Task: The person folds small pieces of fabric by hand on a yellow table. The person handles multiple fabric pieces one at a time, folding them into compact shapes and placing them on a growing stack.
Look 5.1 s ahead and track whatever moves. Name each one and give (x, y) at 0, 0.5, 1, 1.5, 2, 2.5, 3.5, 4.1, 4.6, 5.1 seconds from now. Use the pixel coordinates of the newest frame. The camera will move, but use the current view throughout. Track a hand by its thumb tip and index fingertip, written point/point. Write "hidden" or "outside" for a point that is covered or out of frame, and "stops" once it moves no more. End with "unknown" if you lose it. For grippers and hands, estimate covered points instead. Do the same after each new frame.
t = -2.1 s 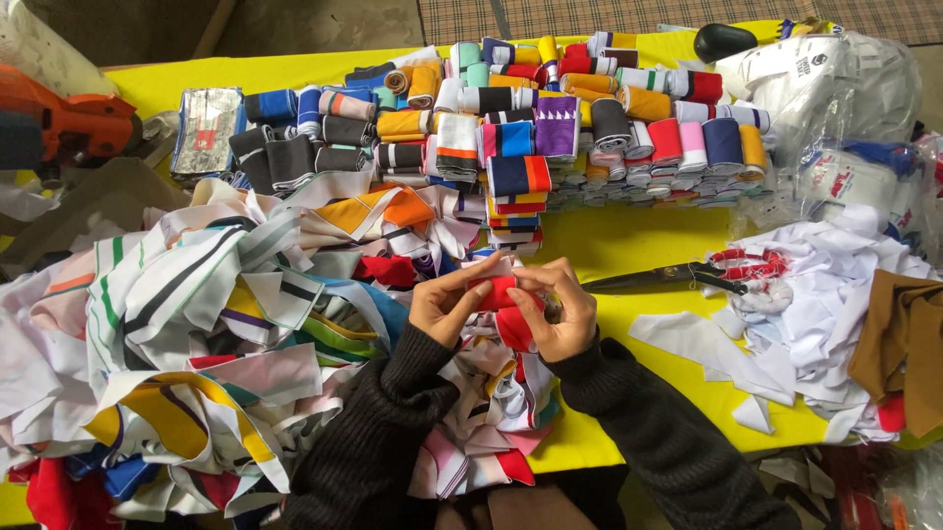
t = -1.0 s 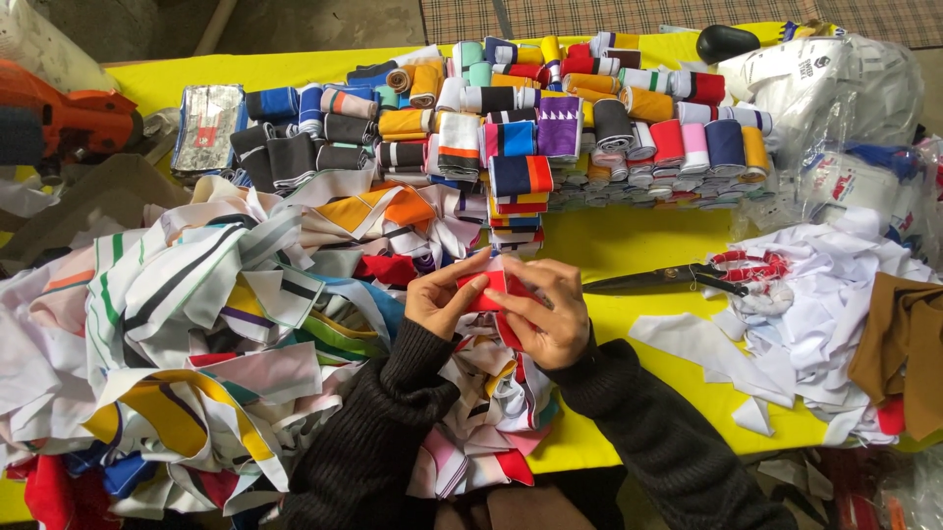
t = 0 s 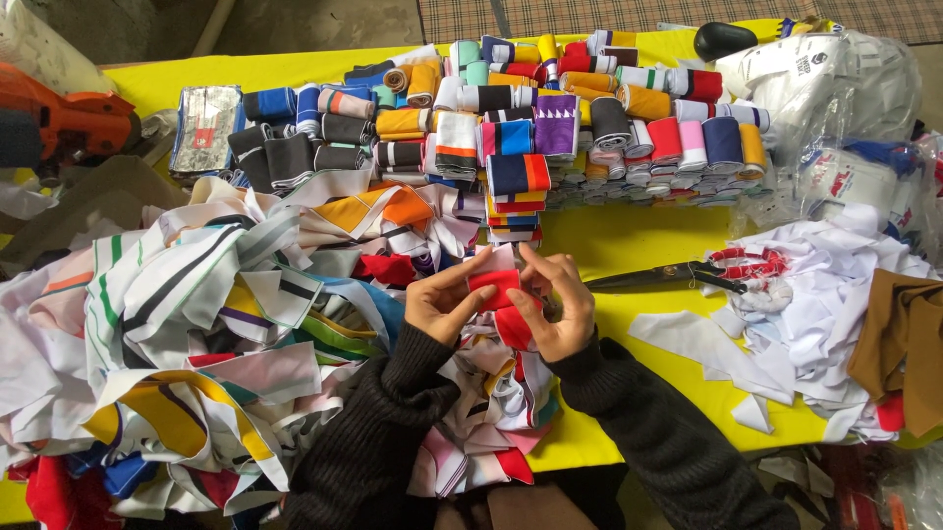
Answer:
red and white fabric strip: (500, 291) (496, 289) (491, 294) (496, 302) (483, 282) (489, 289) (506, 298) (500, 296) (490, 291) (497, 301)
left hand: (496, 290)/(489, 248) (491, 288)/(481, 244) (481, 286)/(483, 248) (470, 303)/(499, 241) (475, 275)/(476, 240) (479, 278)/(476, 241) (506, 301)/(502, 251) (498, 289)/(497, 251) (484, 284)/(480, 246) (476, 287)/(485, 249)
right hand: (513, 287)/(523, 250) (499, 299)/(502, 258) (500, 313)/(491, 306) (506, 307)/(499, 295) (480, 318)/(524, 241) (479, 314)/(499, 253) (519, 285)/(516, 276) (505, 296)/(514, 261) (502, 299)/(491, 283) (504, 307)/(499, 293)

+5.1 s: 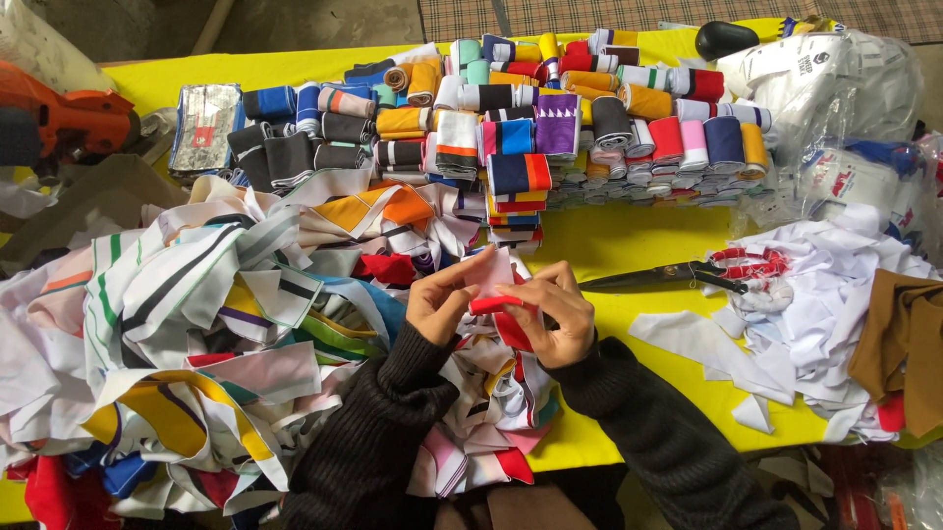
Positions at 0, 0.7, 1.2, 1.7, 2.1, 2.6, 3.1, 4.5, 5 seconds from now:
red and white fabric strip: (498, 299) (495, 291) (497, 287) (490, 291) (492, 291) (491, 286) (489, 280) (487, 288) (490, 294)
left hand: (477, 284)/(486, 247) (502, 297)/(493, 244) (493, 294)/(485, 243) (483, 287)/(481, 245) (469, 277)/(485, 247) (478, 279)/(481, 246) (487, 283)/(482, 241) (486, 287)/(480, 244) (471, 277)/(481, 249)
right hand: (505, 305)/(500, 291) (511, 289)/(499, 260) (503, 304)/(496, 270) (500, 306)/(491, 304) (509, 305)/(498, 291) (503, 295)/(505, 257) (503, 297)/(493, 267) (503, 303)/(488, 292) (499, 322)/(491, 313)

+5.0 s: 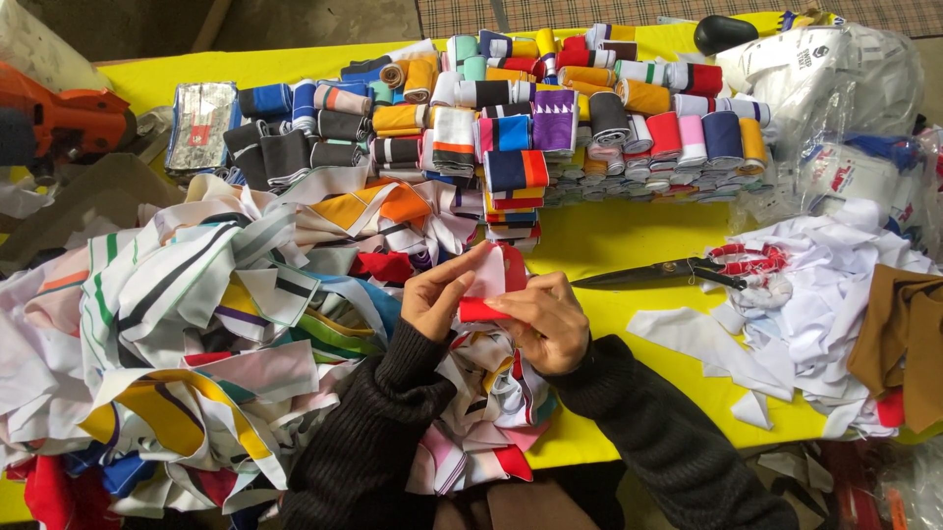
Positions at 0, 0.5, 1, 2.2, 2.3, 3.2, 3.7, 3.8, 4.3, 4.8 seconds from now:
red and white fabric strip: (489, 290) (498, 272) (510, 313) (493, 316) (489, 309) (482, 287) (495, 289) (496, 287) (483, 279) (486, 287)
left hand: (470, 273)/(480, 245) (496, 294)/(490, 246) (513, 325)/(520, 297) (494, 313)/(499, 279) (489, 308)/(493, 270) (482, 287)/(478, 251) (507, 314)/(497, 251) (503, 302)/(500, 250) (486, 284)/(479, 243) (486, 290)/(480, 248)
right hand: (498, 318)/(490, 310) (506, 287)/(511, 267) (532, 267)/(512, 254) (491, 300)/(494, 286) (496, 298)/(492, 295) (502, 294)/(487, 294) (508, 293)/(499, 279) (510, 290)/(502, 272) (471, 318)/(521, 238) (504, 292)/(485, 283)

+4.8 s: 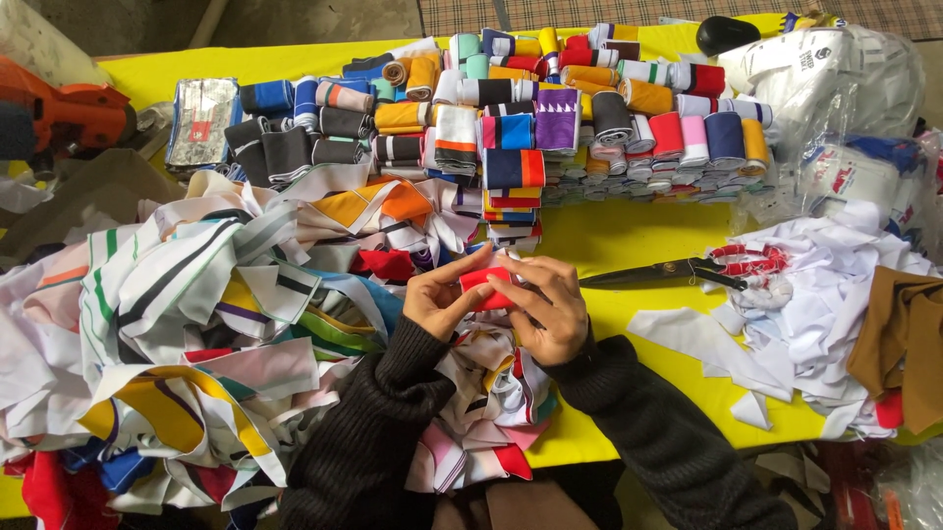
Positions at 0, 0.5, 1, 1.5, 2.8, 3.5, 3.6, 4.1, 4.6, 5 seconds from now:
red and white fabric strip: (488, 286) (486, 290) (497, 284) (489, 276) (501, 281) (494, 283) (492, 286) (503, 282) (499, 287) (517, 263)
left hand: (488, 288)/(482, 246) (484, 288)/(488, 248) (500, 294)/(500, 249) (489, 284)/(483, 238) (500, 296)/(496, 251) (482, 281)/(481, 246) (484, 286)/(480, 246) (501, 298)/(493, 245) (504, 296)/(481, 235) (518, 289)/(509, 281)
right hand: (506, 291)/(488, 282) (507, 307)/(496, 300) (517, 286)/(520, 264) (505, 298)/(500, 258) (520, 285)/(526, 256) (506, 304)/(496, 294) (505, 305)/(495, 295) (516, 289)/(523, 269) (506, 292)/(511, 273) (529, 272)/(549, 275)

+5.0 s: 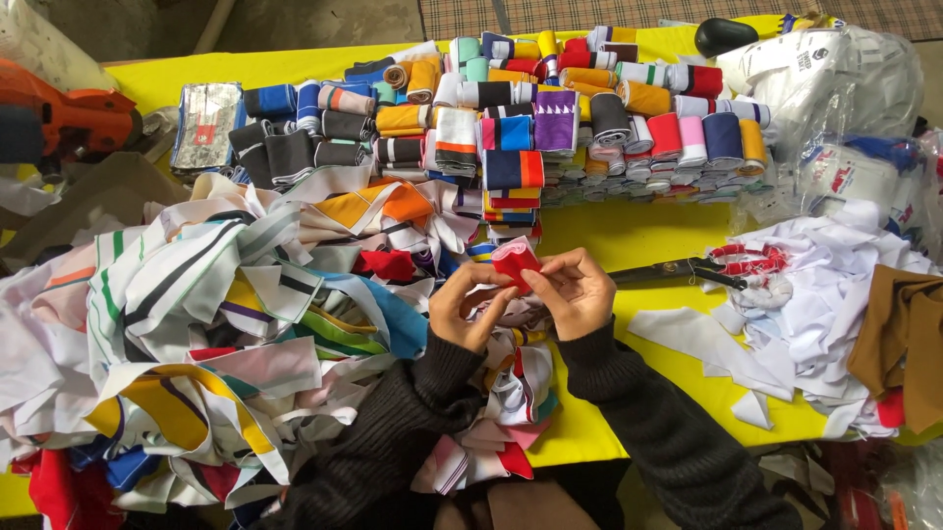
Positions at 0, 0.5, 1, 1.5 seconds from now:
red and white fabric strip: (516, 265) (447, 177) (457, 131) (452, 127)
left hand: (516, 290)/(508, 282) (435, 192)/(440, 182) (446, 144)/(454, 135) (442, 168)/(448, 135)
right hand: (528, 273)/(547, 276) (518, 276)/(524, 269) stops

